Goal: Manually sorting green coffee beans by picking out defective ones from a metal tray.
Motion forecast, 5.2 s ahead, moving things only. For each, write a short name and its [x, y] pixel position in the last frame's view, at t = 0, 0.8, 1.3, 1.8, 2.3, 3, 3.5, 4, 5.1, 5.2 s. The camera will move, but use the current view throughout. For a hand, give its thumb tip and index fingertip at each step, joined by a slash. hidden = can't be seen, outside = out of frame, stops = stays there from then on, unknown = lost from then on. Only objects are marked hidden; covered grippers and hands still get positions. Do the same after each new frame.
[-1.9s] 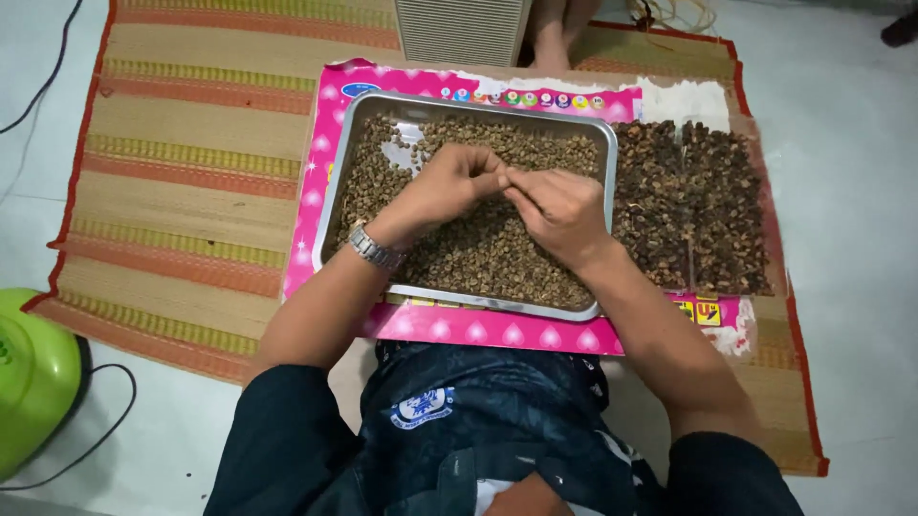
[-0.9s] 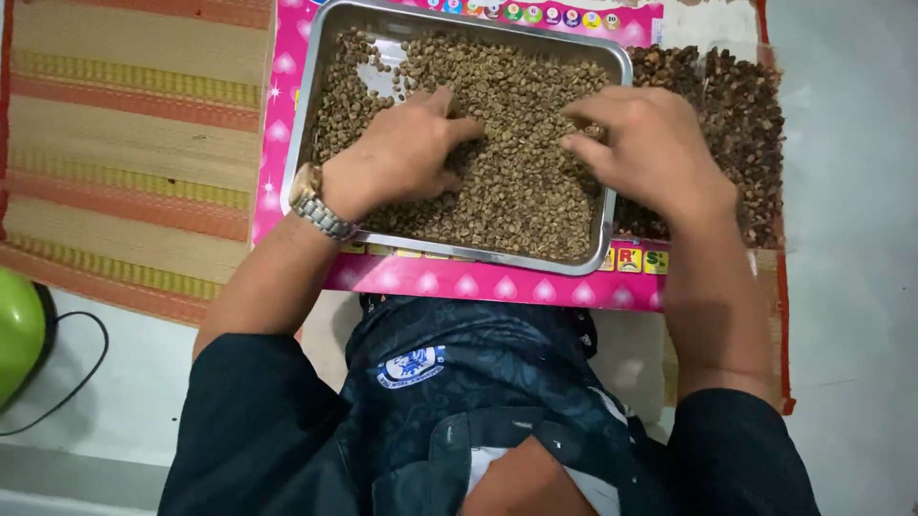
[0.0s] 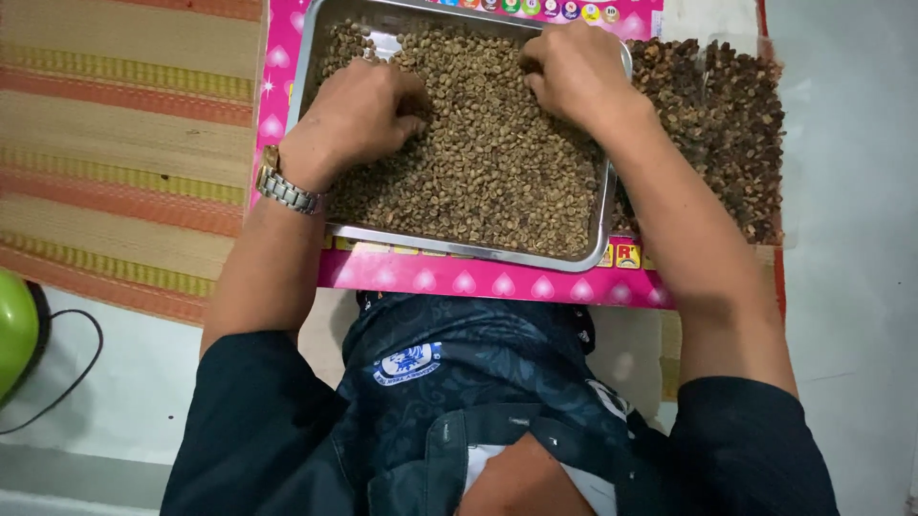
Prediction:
left hand: [406, 125]/[420, 108] [403, 120]/[418, 105] [428, 88]/[446, 91] [435, 71]/[443, 73] [448, 46]/[443, 48] [434, 7]/outside outside outside [460, 141]/[481, 133] [452, 96]/[479, 94]
right hand: [541, 77]/[532, 62] [522, 77]/[504, 57] [529, 87]/[514, 90] [519, 72]/[507, 62] [504, 78]/[503, 81] [506, 59]/[509, 66] [574, 2]/[528, 10] outside [525, 135]/[512, 122] [526, 118]/[509, 106]

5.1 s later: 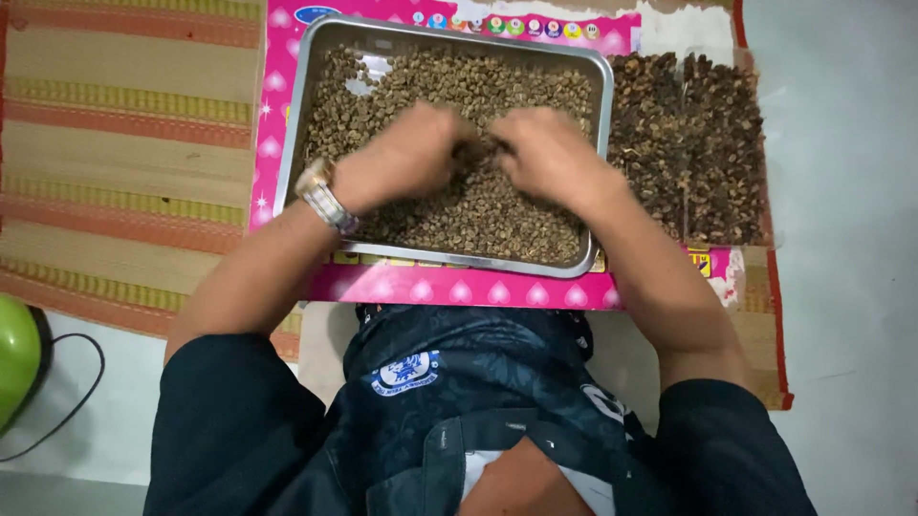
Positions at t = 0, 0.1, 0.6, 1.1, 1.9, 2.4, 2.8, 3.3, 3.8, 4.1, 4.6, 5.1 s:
left hand: [449, 164]/[469, 156] [439, 123]/[464, 120] [433, 93]/[444, 80] [502, 89]/[505, 88] [463, 78]/[487, 80] [495, 82]/[496, 76] [497, 93]/[490, 91] [501, 52]/[498, 43] [543, 82]/[542, 90] [511, 57]/[498, 77] [372, 112]/[371, 98] [359, 126]/[358, 117]
right hand: [510, 157]/[497, 145] [509, 141]/[493, 131] [554, 112]/[543, 93] [555, 110]/[552, 97] [557, 110]/[550, 97] [557, 111]/[554, 101] [551, 116]/[548, 106] [547, 108]/[543, 94] [552, 90]/[551, 67] [594, 89]/[585, 78] [634, 131]/[629, 99] [590, 198]/[589, 188]

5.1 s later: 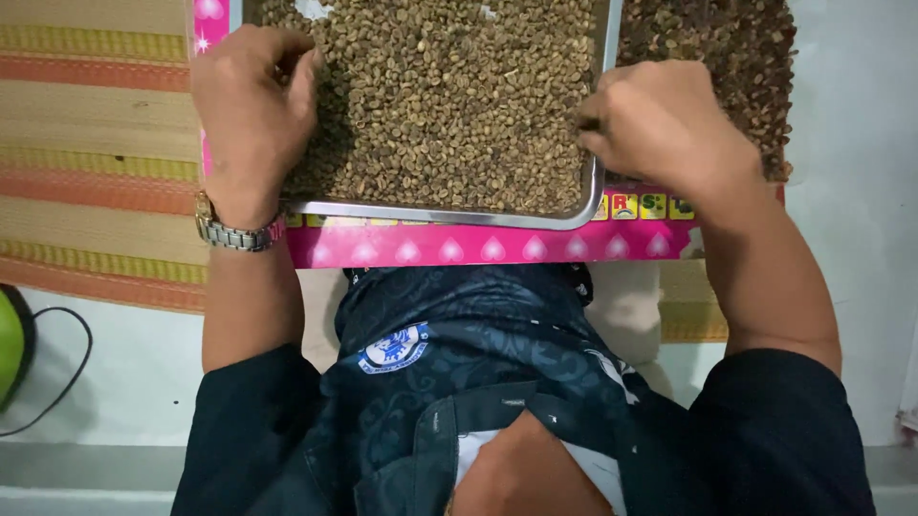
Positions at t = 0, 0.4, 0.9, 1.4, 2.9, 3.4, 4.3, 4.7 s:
left hand: [310, 59]/[306, 47] [356, 79]/[351, 64] [413, 123]/[412, 116] [428, 157]/[429, 132] [434, 156]/[426, 138] [425, 113]/[421, 111] [425, 129]/[433, 121] [461, 109]/[461, 107]
right hand: [596, 133]/[595, 120] [580, 124]/[587, 116] [734, 47]/[753, 15] [525, 98]/[514, 89] [590, 66]/[583, 58] [588, 114]/[577, 96] [537, 101]/[537, 96] [540, 61]/[518, 64]

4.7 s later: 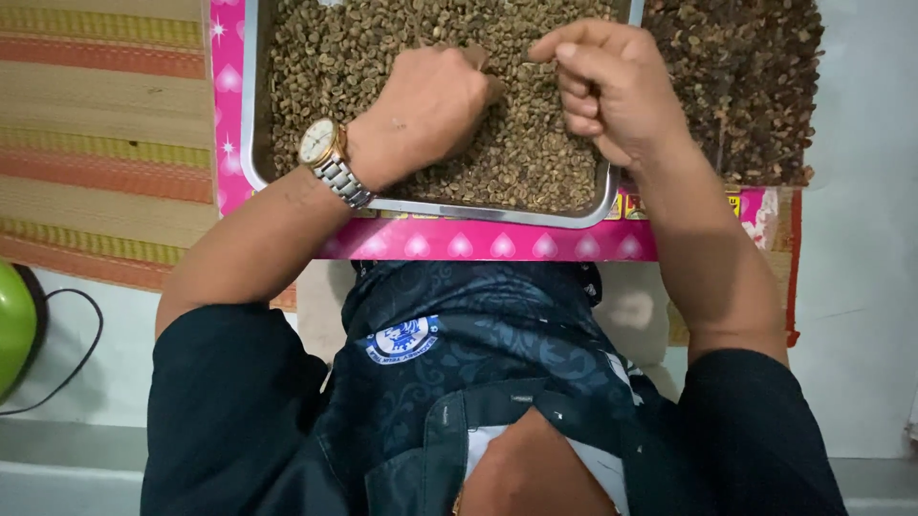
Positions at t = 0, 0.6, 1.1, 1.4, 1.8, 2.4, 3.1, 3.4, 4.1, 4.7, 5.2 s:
left hand: [475, 98]/[476, 97] [407, 38]/[418, 28] outside/[414, 27] [419, 19]/[429, 44] [425, 31]/[434, 54] [662, 3]/[660, 10] outside outside [460, 88]/[474, 86] [499, 38]/[498, 44] [520, 3]/outside
right hand: [560, 52]/[538, 54] [517, 127]/[495, 120] [517, 127]/[495, 130] [506, 133]/[506, 135] [632, 86]/[623, 71] outside [527, 99]/[519, 84] [527, 91]/[533, 87] [565, 59]/[552, 24] [597, 13]/[559, 8] [557, 71]/[545, 40]

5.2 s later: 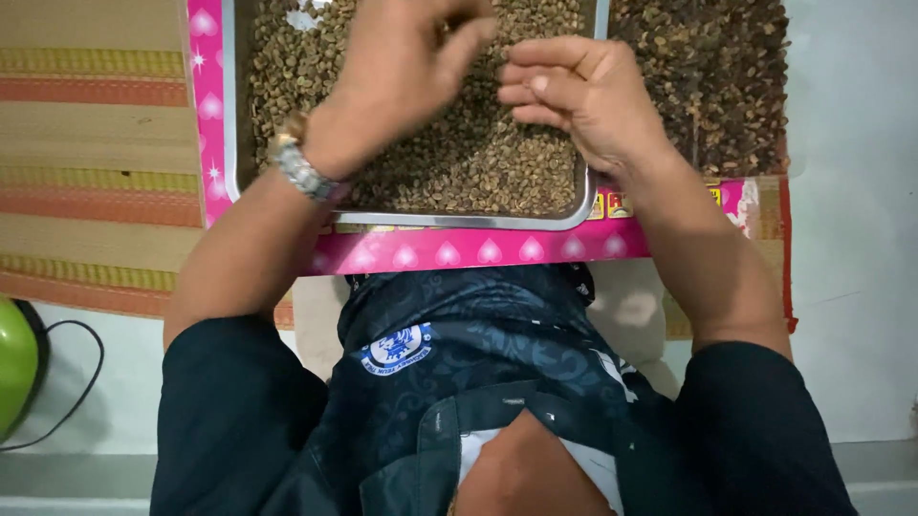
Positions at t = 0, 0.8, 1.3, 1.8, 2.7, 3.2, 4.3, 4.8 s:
left hand: [485, 24]/[490, 17] [388, 28]/[375, 38] [412, 121]/[419, 101] [415, 132]/[408, 125] [353, 166]/[352, 151] [354, 164]/[354, 147] stops
right hand: [530, 85]/[516, 57] [600, 81]/[555, 33] [633, 92]/[614, 57] [512, 121]/[503, 101] [460, 122]/[446, 108] [449, 119]/[459, 115] [532, 73]/[520, 66] [613, 68]/[612, 54]

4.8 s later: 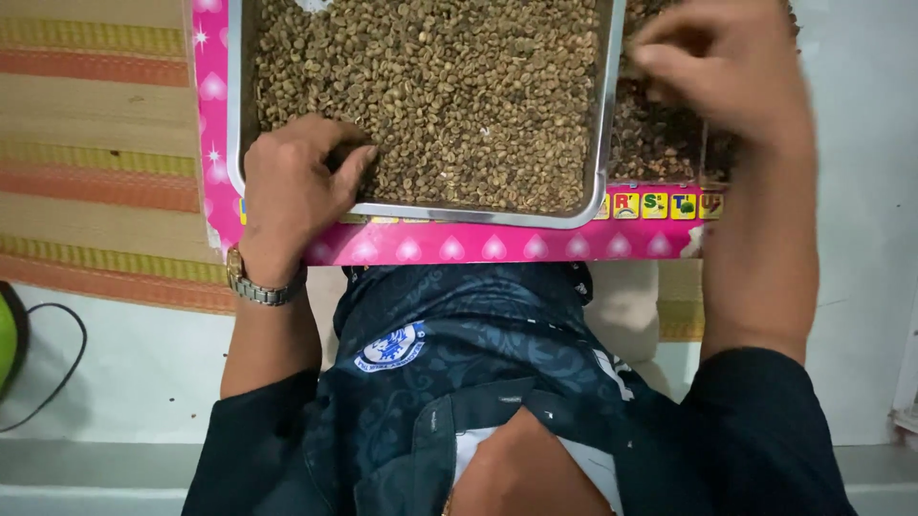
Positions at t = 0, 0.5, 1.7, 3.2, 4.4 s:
left hand: [364, 155]/[358, 139] [391, 127]/[395, 117] [385, 133]/[386, 108] [422, 153]/[416, 127] [429, 161]/[409, 161]
right hand: [638, 62]/[638, 45] [588, 105]/[576, 81] [539, 55]/[539, 51] [500, 185]/[488, 153] [504, 117]/[492, 108]

